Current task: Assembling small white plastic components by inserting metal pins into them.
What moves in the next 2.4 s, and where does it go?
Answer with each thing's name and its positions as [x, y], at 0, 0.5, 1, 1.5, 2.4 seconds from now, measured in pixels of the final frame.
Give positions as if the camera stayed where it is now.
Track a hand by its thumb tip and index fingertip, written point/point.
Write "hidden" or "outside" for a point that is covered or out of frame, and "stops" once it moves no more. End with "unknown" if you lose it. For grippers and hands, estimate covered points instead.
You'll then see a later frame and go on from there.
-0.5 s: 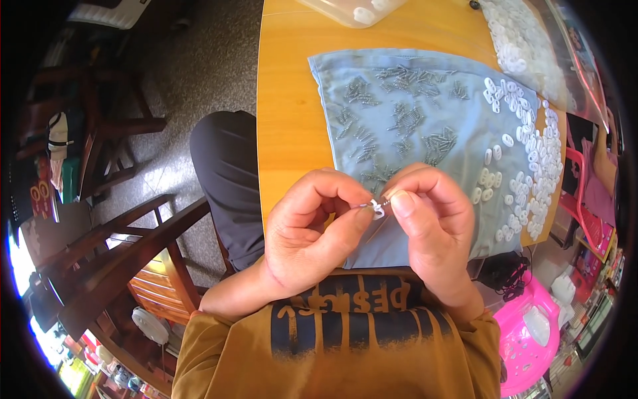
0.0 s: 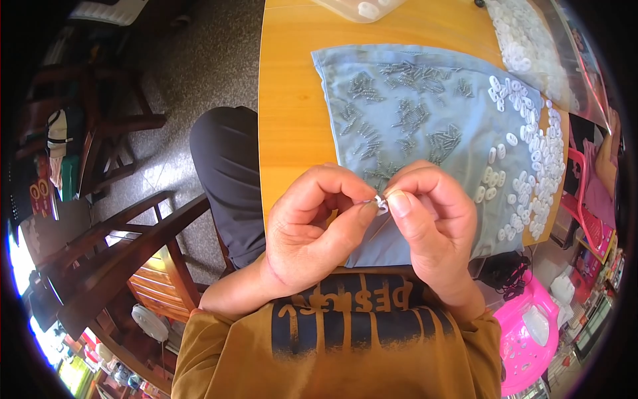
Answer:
small white plastic insert: [381, 204] [370, 199] [356, 204] [363, 206] [400, 216]
small metal spring pin: [386, 199] [373, 199] [362, 198] [368, 201] [412, 212]
white oval plastic shell: [480, 195] [480, 195] [480, 193] [480, 192] [438, 205]
left hand: [366, 212]/[363, 193] [357, 207]/[357, 194] [345, 207]/[341, 194] [352, 209]/[348, 196] [386, 222]/[392, 197]
right hand: [392, 199]/[391, 196] [380, 198]/[382, 197] [455, 205]/[464, 188] [478, 202]/[488, 189] [442, 226]/[443, 203]

